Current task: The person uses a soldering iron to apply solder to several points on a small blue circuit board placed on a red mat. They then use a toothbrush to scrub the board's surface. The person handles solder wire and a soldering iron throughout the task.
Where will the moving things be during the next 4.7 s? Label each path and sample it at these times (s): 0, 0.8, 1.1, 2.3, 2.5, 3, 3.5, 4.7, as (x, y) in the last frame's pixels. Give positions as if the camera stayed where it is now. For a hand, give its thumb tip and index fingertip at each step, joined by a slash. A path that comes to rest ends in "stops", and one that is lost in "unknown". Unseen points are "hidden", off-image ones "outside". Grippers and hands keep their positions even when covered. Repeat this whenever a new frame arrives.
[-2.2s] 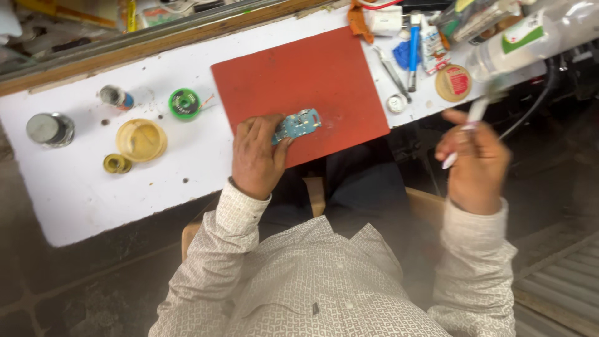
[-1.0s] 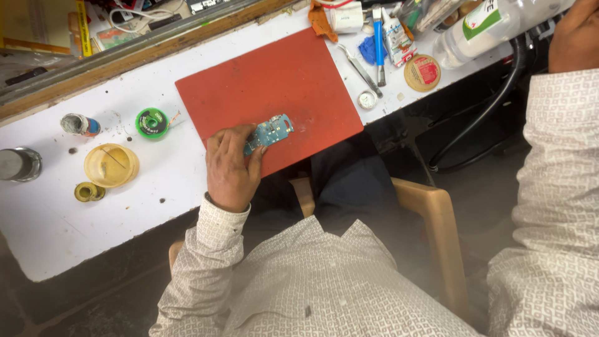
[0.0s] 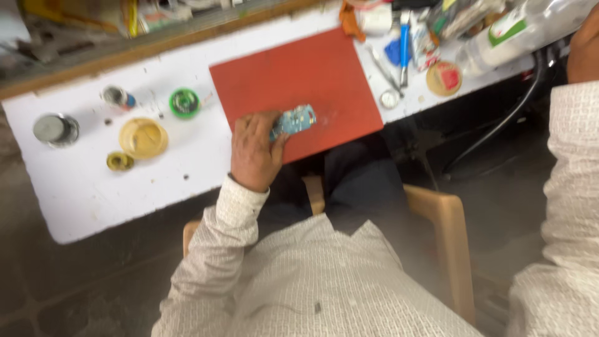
small blue circuit board: (290, 123) (291, 122) (290, 122) (291, 121) (289, 121) (290, 122) (295, 124) (303, 130)
white and purple toothbrush: hidden (343, 166) (315, 138) (322, 128) (323, 149) (353, 134) (329, 148) (372, 148)
left hand: (284, 136)/(278, 114) (286, 135)/(285, 123) (286, 135)/(285, 123) (286, 136)/(285, 125) (285, 134)/(282, 120) (285, 137)/(271, 120) (288, 135)/(284, 133) (290, 144)/(291, 146)
right hand: outside (353, 201)/(349, 176) (334, 170)/(323, 143) (340, 164)/(331, 138) (336, 173)/(325, 147) (363, 157)/(360, 139) (344, 170)/(340, 151) (378, 170)/(379, 155)

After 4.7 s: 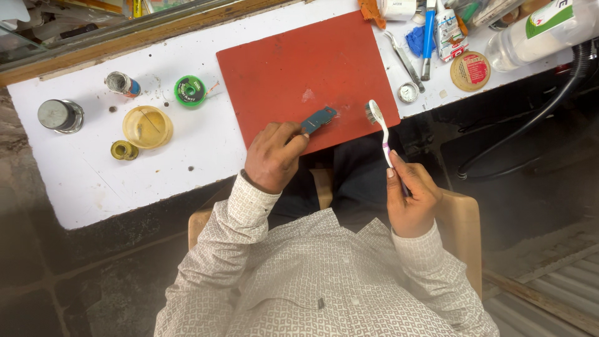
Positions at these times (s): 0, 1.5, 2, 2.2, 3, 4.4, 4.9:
small blue circuit board: (313, 124) (311, 118) (312, 116) (313, 115) (315, 114) (312, 113) (300, 105)
white and purple toothbrush: (386, 145) (350, 147) (357, 142) (352, 143) (341, 152) (370, 141) (351, 138)
left hand: (299, 138)/(300, 141) (310, 144)/(310, 136) (308, 138)/(309, 122) (309, 138)/(309, 120) (308, 137)/(308, 120) (305, 134)/(298, 107) (286, 118)/(281, 97)
right hand: (391, 169)/(393, 153) (362, 178)/(357, 152) (361, 178)/(356, 150) (360, 179)/(354, 151) (359, 176)/(350, 152) (382, 163)/(380, 142) (362, 162)/(356, 141)

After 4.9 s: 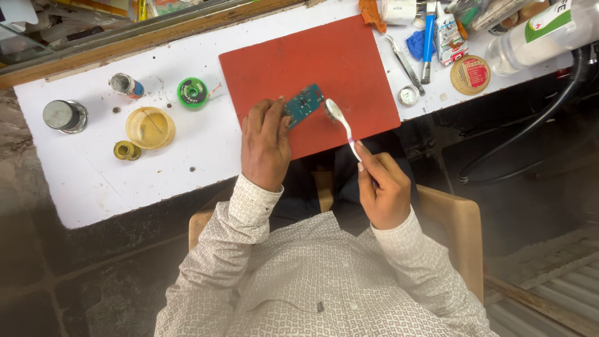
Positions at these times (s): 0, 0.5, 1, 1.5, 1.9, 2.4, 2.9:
white and purple toothbrush: (351, 140) (337, 119) (342, 118) (338, 131) (316, 120) (318, 124) (314, 129)
left hand: (287, 120)/(281, 99) (301, 129)/(289, 108) (301, 129)/(291, 108) (301, 129)/(289, 108) (299, 128)/(290, 112) stops
right hand: (362, 164)/(357, 144) (347, 152)/(339, 122) (349, 155)/(339, 124) (352, 162)/(342, 134) (321, 162)/(320, 131) stops

